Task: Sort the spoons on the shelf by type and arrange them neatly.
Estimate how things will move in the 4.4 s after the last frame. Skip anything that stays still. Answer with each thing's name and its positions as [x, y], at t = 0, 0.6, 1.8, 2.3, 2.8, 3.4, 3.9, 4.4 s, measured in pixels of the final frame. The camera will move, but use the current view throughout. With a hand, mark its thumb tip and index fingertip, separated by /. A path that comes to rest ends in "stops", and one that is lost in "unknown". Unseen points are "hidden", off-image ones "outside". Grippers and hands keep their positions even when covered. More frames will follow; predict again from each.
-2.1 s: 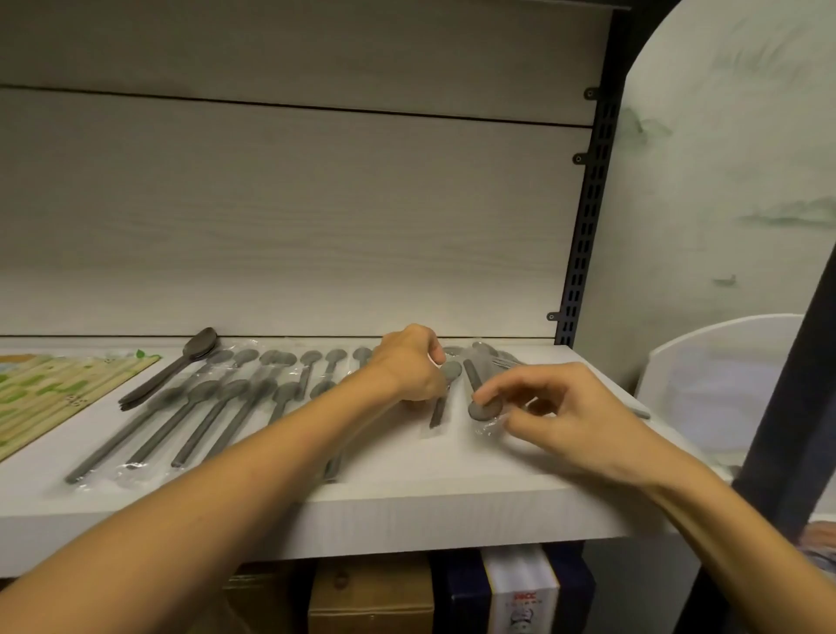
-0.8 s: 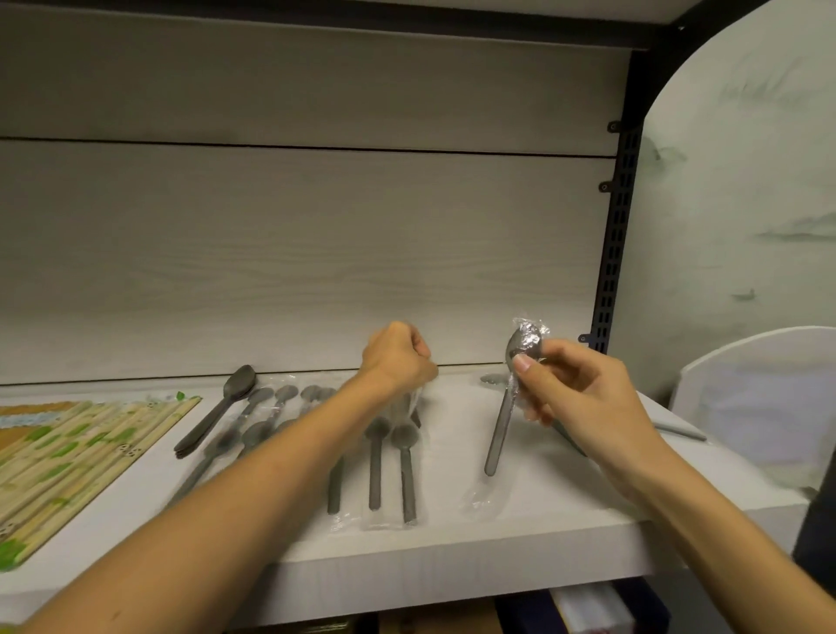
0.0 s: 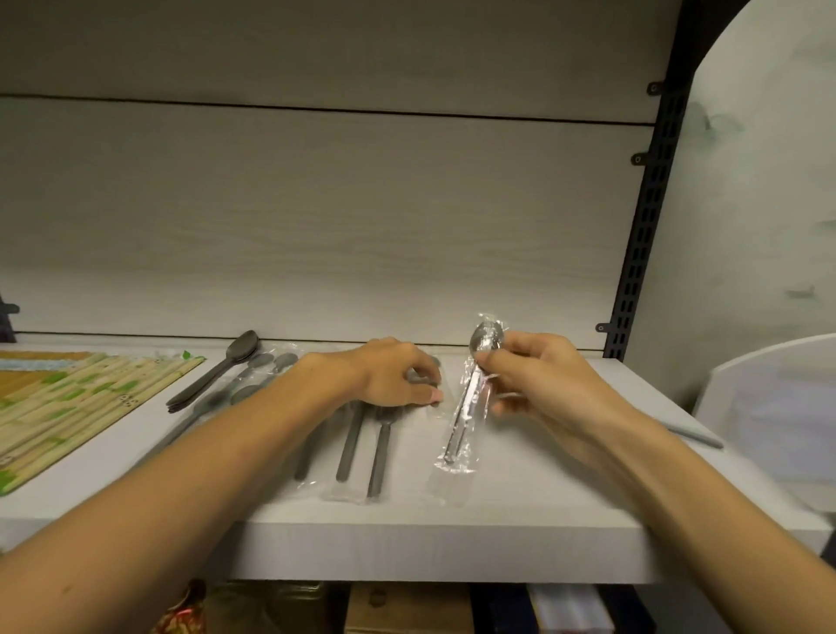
wrapped gray spoon: [470, 392] [419, 427] stops
small wrapped gray spoon: hidden hidden [552, 376] [558, 385] [474, 363] [476, 381] [471, 390] [455, 383]
wrapped gray spoon: hidden [634, 422] [639, 414] [635, 389] [564, 370] [539, 385] [518, 417] [455, 448]
left hand: [443, 391]/[440, 385] [387, 362]/[393, 361] [529, 371]/[547, 367] [514, 378]/[538, 373] [447, 347]/[462, 354] [428, 347]/[456, 344] [431, 372]/[472, 383] [430, 360]/[452, 365]
right hand: [473, 357]/[467, 363] [422, 394]/[435, 367] [665, 419]/[646, 401] [673, 404]/[673, 401] [573, 375]/[573, 387] [538, 406]/[530, 394] [518, 409]/[513, 409] [458, 444]/[454, 435]

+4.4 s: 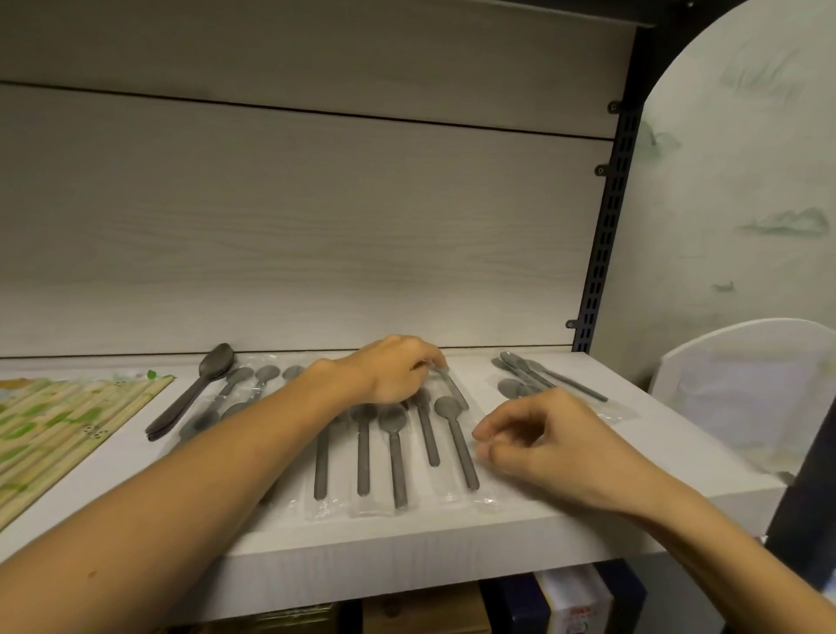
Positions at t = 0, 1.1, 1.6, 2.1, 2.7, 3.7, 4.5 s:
wrapped gray spoon: [516, 391] [516, 391] [516, 391] [543, 428] [493, 398] [471, 384] [463, 379]
wrapped gray spoon: hidden [576, 379] [608, 390] [637, 408] [590, 388] [539, 363] [502, 415]
left hand: [424, 364]/[443, 368] [473, 365]/[488, 368] [517, 378]/[524, 351] [563, 424]/[567, 419] [487, 397]/[507, 396] [471, 372]/[479, 369] [463, 354]/[463, 360]
right hand: [477, 446]/[469, 437] [561, 428]/[561, 416] [632, 386]/[633, 398] [639, 407]/[642, 424] [603, 414]/[589, 410] [554, 388]/[543, 385] [508, 424]/[502, 415]

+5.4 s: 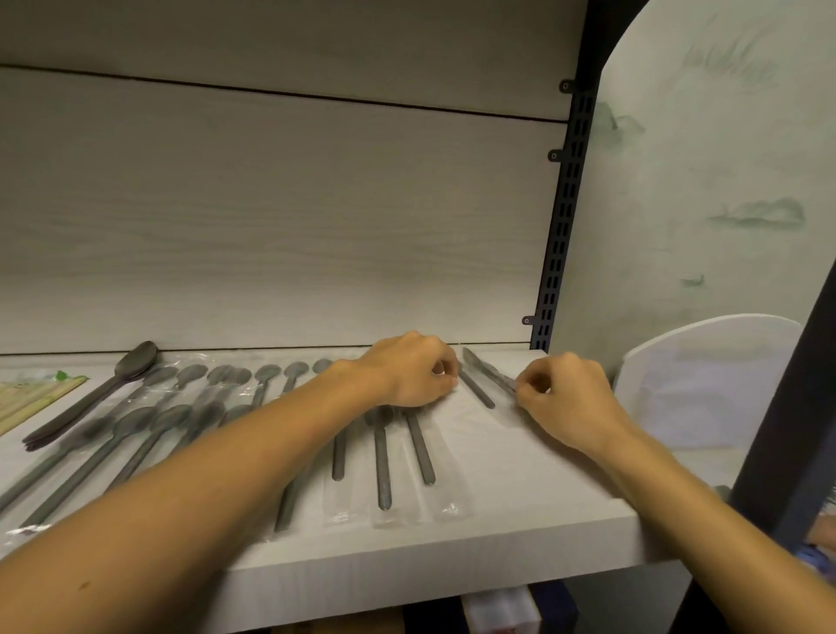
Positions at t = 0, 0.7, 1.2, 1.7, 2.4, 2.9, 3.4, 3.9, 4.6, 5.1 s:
small wrapped gray spoon: [473, 387] [463, 395] [440, 383] [435, 400] [431, 369] stops
wrapped gray spoon: [496, 375] [522, 359] [516, 368] [512, 386] [439, 417] [447, 428] stops
wrapped gray spoon: [498, 377] [498, 377] [498, 377] [498, 377] [498, 377] [511, 381] [478, 376] [444, 373] [417, 393] [417, 393]
left hand: [457, 373]/[456, 374] [466, 389]/[470, 391] [426, 371]/[432, 377] [418, 378]/[439, 391] [376, 357]/[390, 359] [417, 361]/[424, 362] [367, 400]/[373, 401] [348, 427]/[355, 423] [191, 565]/[253, 492] [245, 578]/[296, 494]
right hand: [529, 383]/[515, 397] [547, 370]/[537, 358] [540, 372]/[519, 371] [501, 369]/[495, 394] [460, 444]/[456, 427] [539, 398]/[541, 396] [462, 383]/[473, 400] [443, 396]/[440, 396] [225, 563]/[267, 498] [243, 573]/[271, 495]

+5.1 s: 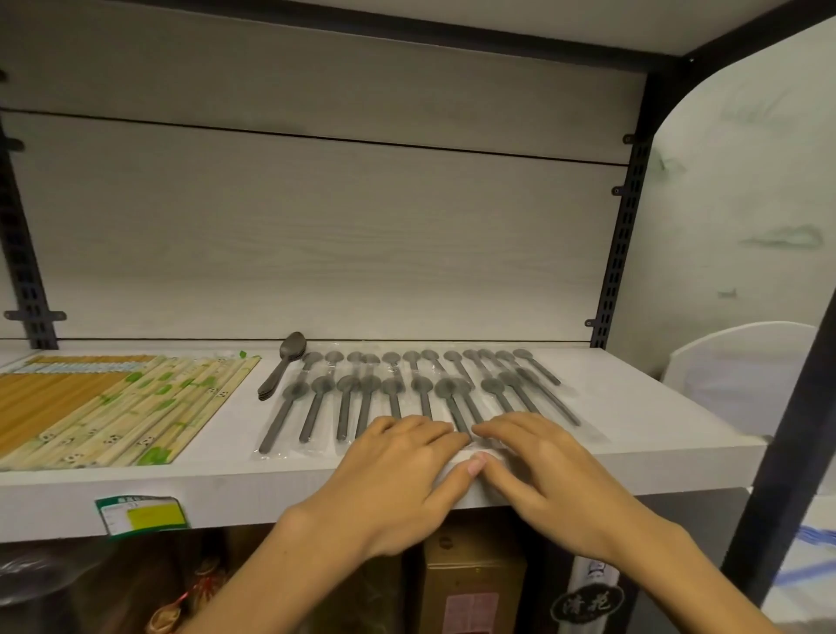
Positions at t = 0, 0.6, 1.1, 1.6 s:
left hand: [482, 455]/[479, 422] [458, 453]/[452, 388] [370, 453]/[371, 413] [385, 450]/[395, 411]
right hand: [475, 455]/[460, 423] [468, 431]/[450, 400] [382, 442]/[367, 428] [406, 436]/[400, 422]

